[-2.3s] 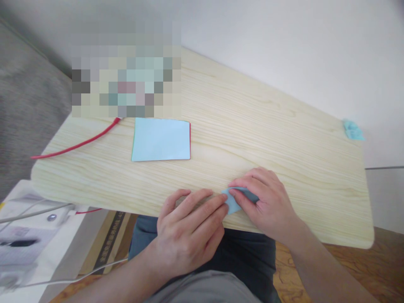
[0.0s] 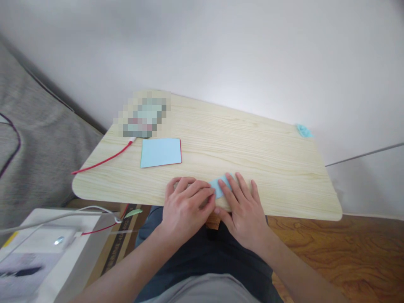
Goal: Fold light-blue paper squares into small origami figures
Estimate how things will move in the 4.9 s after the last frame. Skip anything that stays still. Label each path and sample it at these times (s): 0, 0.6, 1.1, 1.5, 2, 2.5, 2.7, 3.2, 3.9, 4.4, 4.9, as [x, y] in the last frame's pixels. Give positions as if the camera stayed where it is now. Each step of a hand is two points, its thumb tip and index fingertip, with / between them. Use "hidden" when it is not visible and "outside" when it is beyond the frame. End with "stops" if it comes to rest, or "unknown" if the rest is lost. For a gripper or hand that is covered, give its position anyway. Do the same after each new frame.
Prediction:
light-blue origami paper: [220, 186] [222, 185] [223, 185] [222, 192] [222, 189] [232, 187] [230, 189] [230, 191] [227, 192] [223, 183] [220, 179]
left hand: [211, 195]/[216, 193] [211, 196]/[217, 193] [210, 197]/[217, 193] [209, 208]/[219, 201] [211, 199]/[215, 197] [226, 180]/[224, 182] [227, 182]/[223, 182] [224, 182]/[221, 184] [221, 181]/[220, 185] [215, 173]/[213, 177] [213, 172]/[210, 170]
right hand: [217, 209]/[220, 182] [224, 216]/[220, 193] [227, 212]/[219, 193] [226, 213]/[221, 198] [230, 199]/[226, 196] [236, 180]/[234, 176] [235, 178]/[232, 179] [235, 178]/[234, 181] [234, 179]/[231, 182] [231, 183]/[230, 190] [230, 186]/[228, 191]

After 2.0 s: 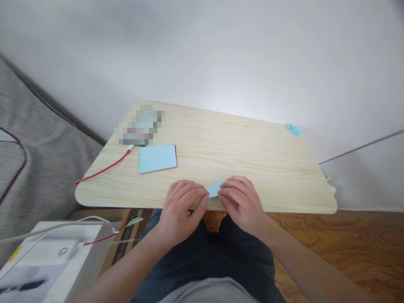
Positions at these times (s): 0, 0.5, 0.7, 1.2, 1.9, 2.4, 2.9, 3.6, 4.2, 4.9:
light-blue origami paper: [215, 189] [223, 186] [223, 188] [222, 190] [219, 191] [215, 182] [212, 179] [217, 176] [220, 179] [219, 189]
left hand: [205, 199]/[209, 197] [218, 180]/[217, 182] [219, 182]/[216, 182] [216, 182]/[214, 184] [213, 181]/[213, 185] [207, 174]/[206, 178] [204, 173]/[202, 171] [213, 182]/[211, 179] [210, 186]/[213, 175] [214, 184]/[215, 185]
right hand: [223, 198]/[219, 195] [226, 179]/[225, 175] [226, 177]/[224, 179] [226, 177]/[226, 180] [226, 178]/[223, 182] [223, 182]/[223, 189] [222, 185]/[221, 190] [225, 179]/[224, 175] [231, 182]/[230, 180] [226, 183]/[226, 180]

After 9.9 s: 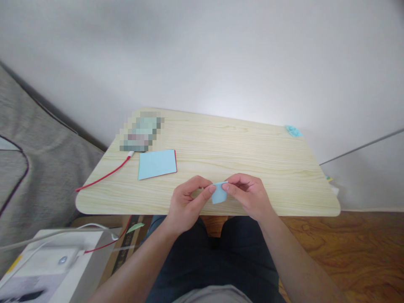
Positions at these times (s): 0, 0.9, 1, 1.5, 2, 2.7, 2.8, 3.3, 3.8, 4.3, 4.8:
light-blue origami paper: [218, 193] [214, 187] [215, 188] [214, 185] [217, 192] [221, 195] [220, 193] [215, 187] [219, 180] stops
left hand: [213, 189]/[215, 192] [207, 182]/[208, 186] [209, 183]/[209, 188] [206, 181]/[207, 184] [213, 188]/[211, 189] [216, 195]/[214, 201] [215, 192]/[213, 198] [209, 185]/[208, 188] [218, 192]/[216, 193] [216, 191]/[215, 189] [215, 188]/[217, 175]
right hand: [224, 187]/[224, 187] [222, 187]/[218, 192] [223, 186]/[221, 190] [221, 189]/[217, 195] [224, 185]/[223, 188] [223, 186]/[221, 191] [223, 186]/[221, 190] [223, 189]/[221, 190] [227, 187]/[226, 187] [223, 189]/[221, 188] [223, 187]/[221, 186]

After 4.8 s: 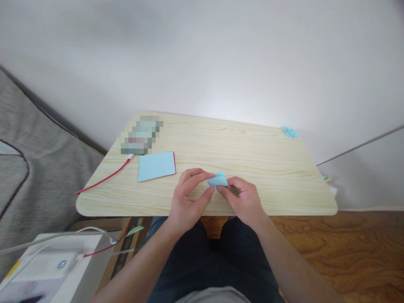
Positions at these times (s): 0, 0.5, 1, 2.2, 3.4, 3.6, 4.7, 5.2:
left hand: [212, 189]/[214, 176] [210, 188]/[214, 180] [211, 188]/[217, 177] [211, 190]/[218, 193] [212, 200]/[219, 199] [211, 201]/[219, 200] [210, 206]/[221, 199] [210, 207]/[220, 200]
right hand: [221, 188]/[218, 187] [219, 189]/[218, 188] [220, 187]/[219, 188] [231, 188]/[226, 176] [227, 193]/[228, 192] [226, 191]/[227, 191] stops

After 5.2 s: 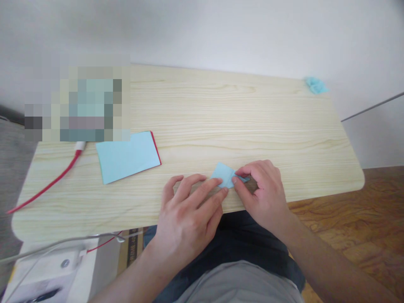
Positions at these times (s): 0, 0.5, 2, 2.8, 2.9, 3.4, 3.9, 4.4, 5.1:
left hand: [217, 204]/[231, 194] [221, 202]/[233, 191] [220, 200]/[229, 193] [221, 203]/[230, 195] [221, 203]/[229, 194] [213, 204]/[225, 194] [213, 195]/[222, 191] [215, 187]/[217, 184] [217, 181]/[215, 180]
right hand: [237, 179]/[237, 177] [237, 180]/[238, 179] [230, 183]/[232, 177] [236, 203]/[232, 186] [237, 199]/[232, 186] [232, 185]/[230, 182] [232, 184]/[227, 183] [229, 185]/[228, 184] [228, 187]/[228, 186]

